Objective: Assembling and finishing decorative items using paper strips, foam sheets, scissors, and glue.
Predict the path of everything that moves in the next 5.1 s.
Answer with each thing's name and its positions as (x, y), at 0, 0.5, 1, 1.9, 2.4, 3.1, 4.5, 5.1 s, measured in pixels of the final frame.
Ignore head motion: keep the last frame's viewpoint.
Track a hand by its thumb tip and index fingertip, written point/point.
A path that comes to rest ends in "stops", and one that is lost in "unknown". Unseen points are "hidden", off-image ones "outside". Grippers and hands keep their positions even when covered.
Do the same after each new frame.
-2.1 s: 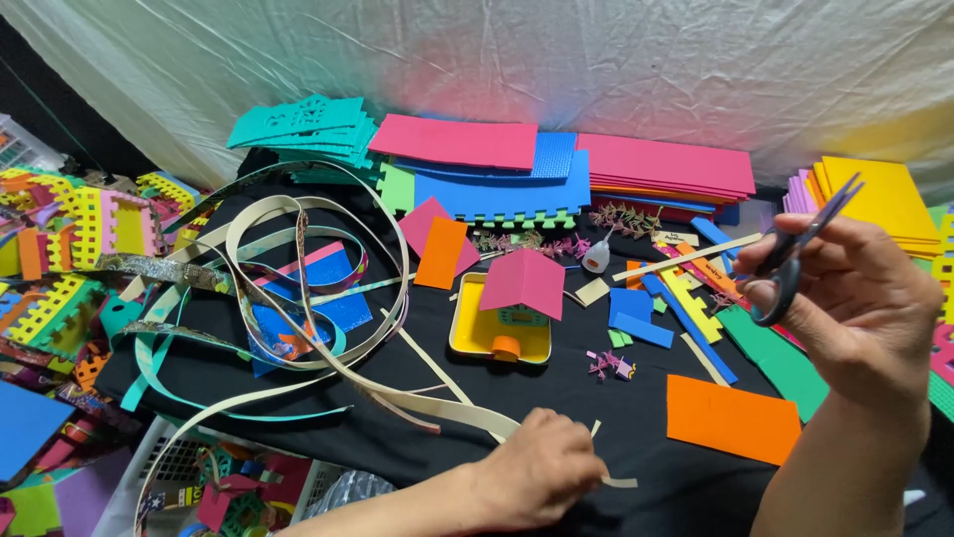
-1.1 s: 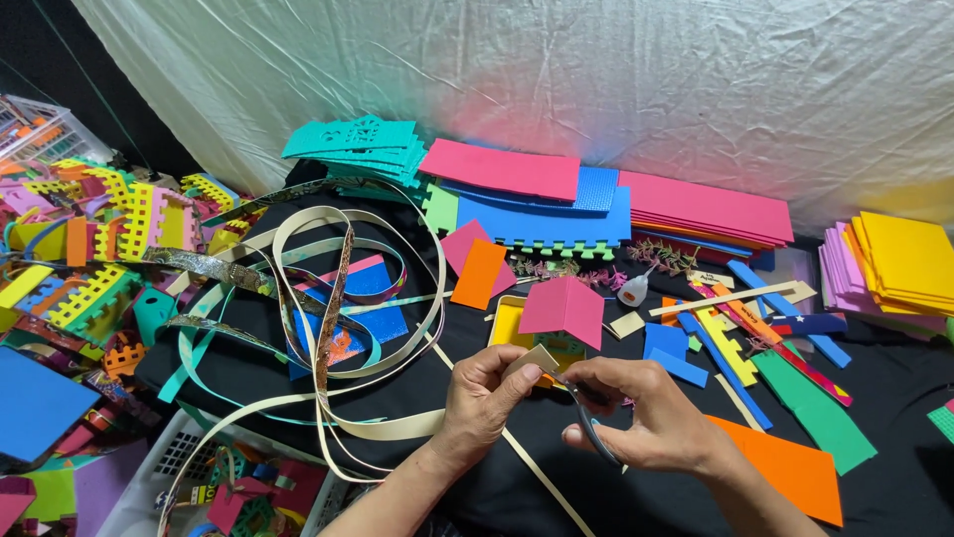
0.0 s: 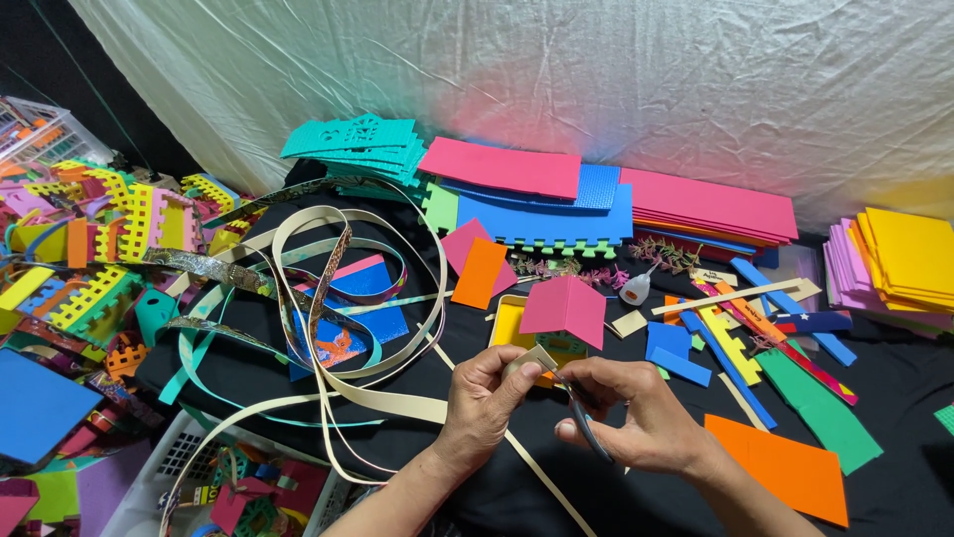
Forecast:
blue-handled scissors: (577, 409) (580, 408) (577, 405) (741, 340) (741, 369) (733, 369) (772, 366) (772, 366)
left hand: (534, 370)/(541, 366) (534, 372)/(542, 364) (533, 372)/(542, 365) (522, 462)/(521, 424) (507, 316)/(509, 308) (516, 321)/(510, 317) (627, 421)/(633, 420) (622, 418)/(632, 408)
right hand: (559, 433)/(553, 389) (560, 436)/(552, 392) (556, 431)/(550, 393) (741, 374)/(756, 327) (762, 399)/(765, 373) (762, 398)/(753, 375) (656, 421)/(659, 419) (656, 421)/(666, 417)

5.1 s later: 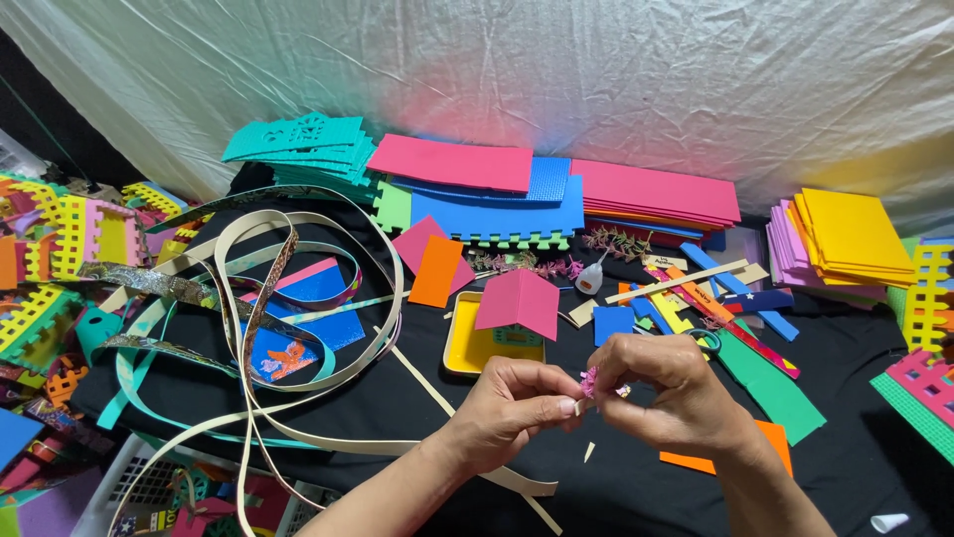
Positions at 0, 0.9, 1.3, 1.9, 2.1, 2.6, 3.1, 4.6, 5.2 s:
small pink artificial flower: (589, 385) (558, 355) (550, 351) (556, 362) (540, 350) (541, 349) (519, 356) (500, 346) (497, 345)
small white glue bottle: (590, 277) (590, 277) (590, 277) (590, 277) (590, 277) (590, 277) (590, 277) (602, 288) (614, 352)
left hand: (570, 406)/(579, 395) (547, 385)/(532, 345) (548, 385)/(532, 355) (551, 386)/(527, 362) (536, 376)/(512, 350) (541, 374)/(524, 349) (533, 361)/(534, 350) (509, 354)/(508, 343) (508, 352)/(507, 342)
right hand: (601, 406)/(608, 401) (585, 379)/(581, 341) (558, 361)/(559, 330) (570, 373)/(563, 327) (549, 383)/(555, 352) (545, 369)/(554, 332) (549, 364)/(567, 330) (597, 302)/(599, 273) (641, 375)/(613, 342)

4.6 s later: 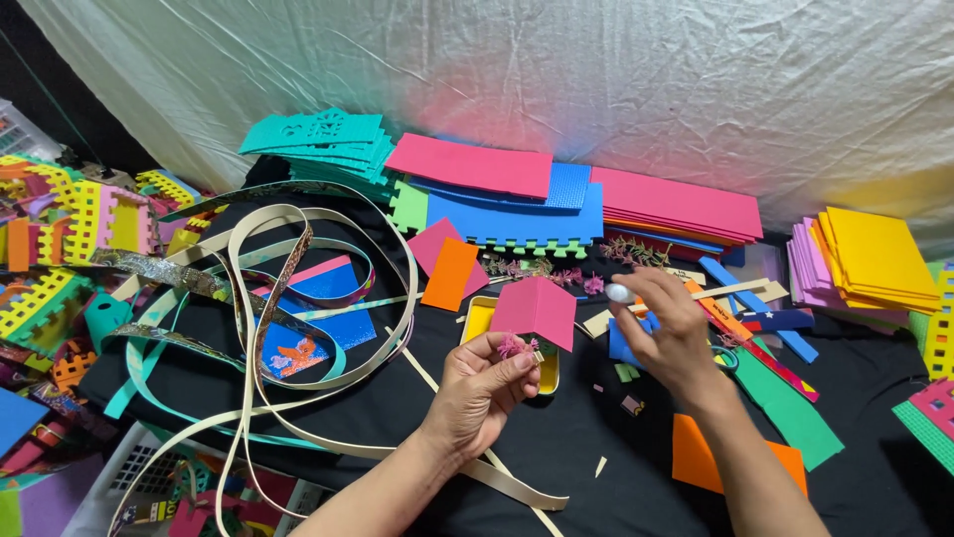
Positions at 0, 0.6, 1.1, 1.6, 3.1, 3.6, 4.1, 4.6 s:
small white glue bottle: (622, 295) (637, 362) (630, 369) (624, 396) (617, 389) (605, 387) (647, 383) (632, 365)
right hand: (615, 308)/(618, 279) (662, 387)/(635, 352) (650, 396)/(621, 364) (616, 426)/(611, 385) (587, 408)/(599, 362) (577, 406)/(586, 359) (614, 401)/(637, 356) (612, 386)/(625, 340)

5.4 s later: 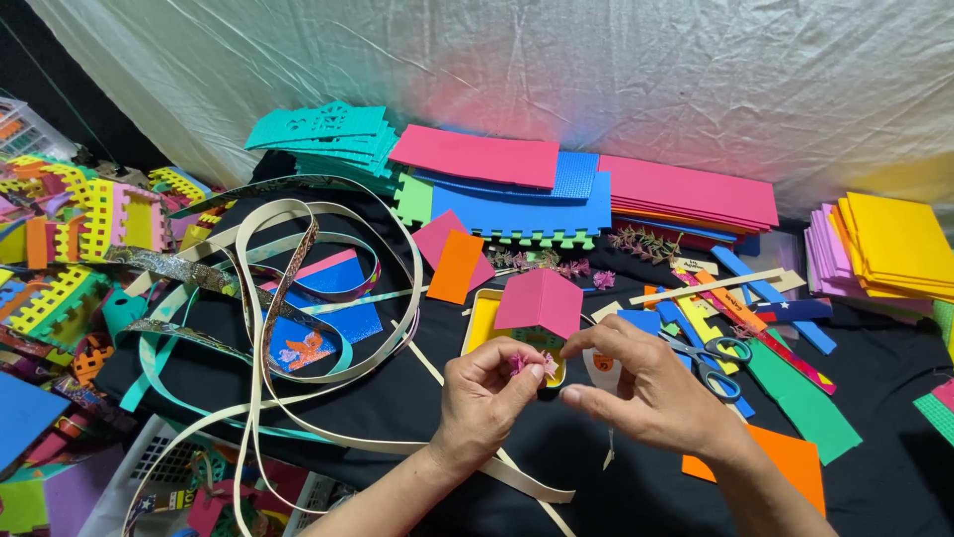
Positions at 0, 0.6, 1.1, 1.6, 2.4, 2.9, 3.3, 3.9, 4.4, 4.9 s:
small pink artificial flower: (529, 364) (534, 375) (535, 358) (546, 371) (548, 370) (547, 369) (541, 365) (517, 354) stops
small white glue bottle: (602, 370) (596, 380) (662, 358) (620, 412) (610, 409) (608, 409) (636, 400) (632, 347) (640, 312) (616, 348)
left hand: (541, 375)/(547, 367) (549, 393)/(538, 335) (542, 373)/(540, 331) (555, 386)/(552, 341) (554, 382)/(551, 342) (553, 380)/(549, 340) (551, 375)/(545, 339) (531, 364)/(523, 324) (532, 361)/(523, 327) (534, 361)/(529, 337)
right hand: (565, 394)/(560, 361) (563, 382)/(560, 381) (640, 387)/(675, 326) (597, 431)/(616, 392) (588, 423)/(597, 395) (589, 424)/(594, 397) (613, 418)/(636, 381) (616, 367)/(633, 344) (624, 333)/(644, 284) (587, 369)/(609, 349)

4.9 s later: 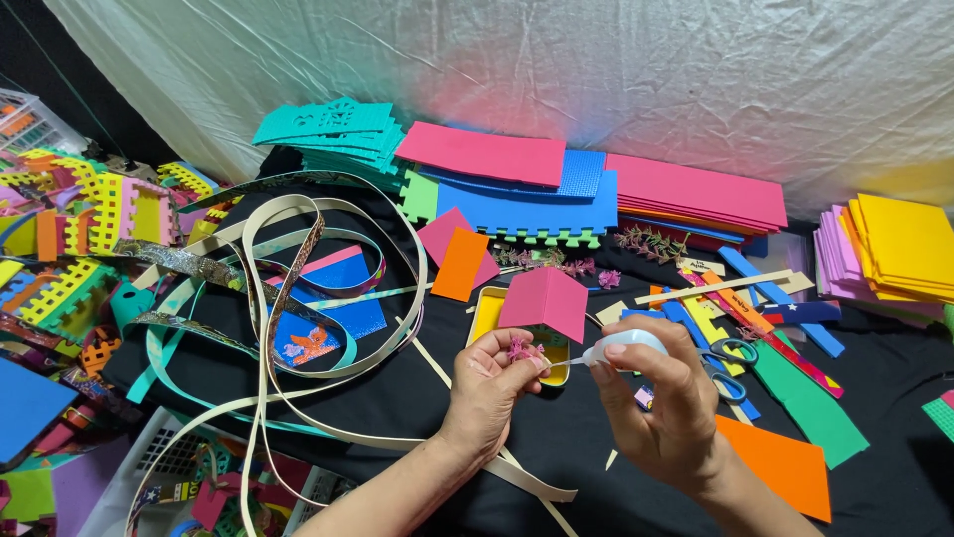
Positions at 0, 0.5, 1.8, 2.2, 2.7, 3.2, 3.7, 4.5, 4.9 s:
small white glue bottle: (623, 349) (639, 339) (588, 397) (601, 381) (622, 356) (612, 386) (597, 391) (588, 397) (631, 375)
left hand: (538, 360)/(534, 337) (542, 368)/(542, 339) (541, 364)/(548, 349) (541, 369)/(545, 341) (534, 360)/(542, 338) (548, 368)/(554, 347) (549, 370)/(555, 349) (549, 370)/(554, 350) (543, 363)/(546, 344)
right hand: (592, 369)/(615, 349) (626, 332)/(612, 322) (550, 367)/(549, 374) (551, 366)/(547, 377) (626, 371)/(619, 317) (608, 414)/(627, 374) (592, 419)/(600, 390) (589, 428)/(595, 410) (628, 402)/(651, 374)

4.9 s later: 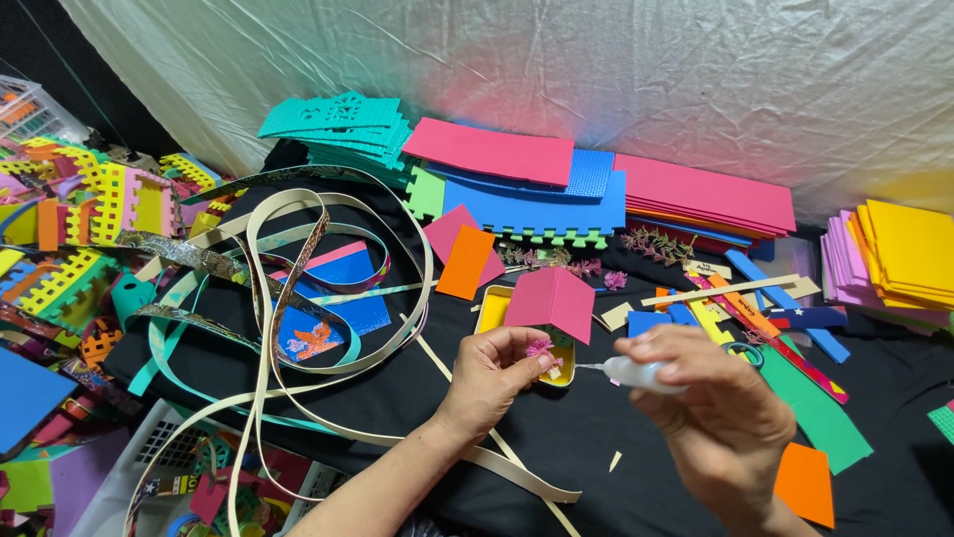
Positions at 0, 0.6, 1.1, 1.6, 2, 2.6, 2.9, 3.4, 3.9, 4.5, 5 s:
small pink artificial flower: (540, 352) (532, 334) (546, 350) (555, 357) (557, 356) (580, 391) (582, 390) (572, 383) (571, 388) (571, 395) (570, 400)
small white glue bottle: (642, 374) (806, 247) (679, 265) (661, 282) stops
left hand: (548, 360)/(551, 342) (539, 343)/(541, 327) (550, 354)/(555, 339) (553, 362)/(561, 349) (555, 360)/(563, 348) (566, 387)/(585, 383) (566, 387)/(580, 386) (520, 386)/(532, 352) (524, 378)/(529, 370) stops
right hand: (636, 401)/(662, 374) (825, 254)/(831, 256) (668, 273)/(685, 252) (653, 302)/(666, 274) (662, 322)/(665, 312) (587, 399)/(586, 372) (584, 395)/(578, 374) (581, 395)/(576, 380) (579, 399)/(577, 387) (575, 409)/(573, 388) (577, 419)/(574, 377)

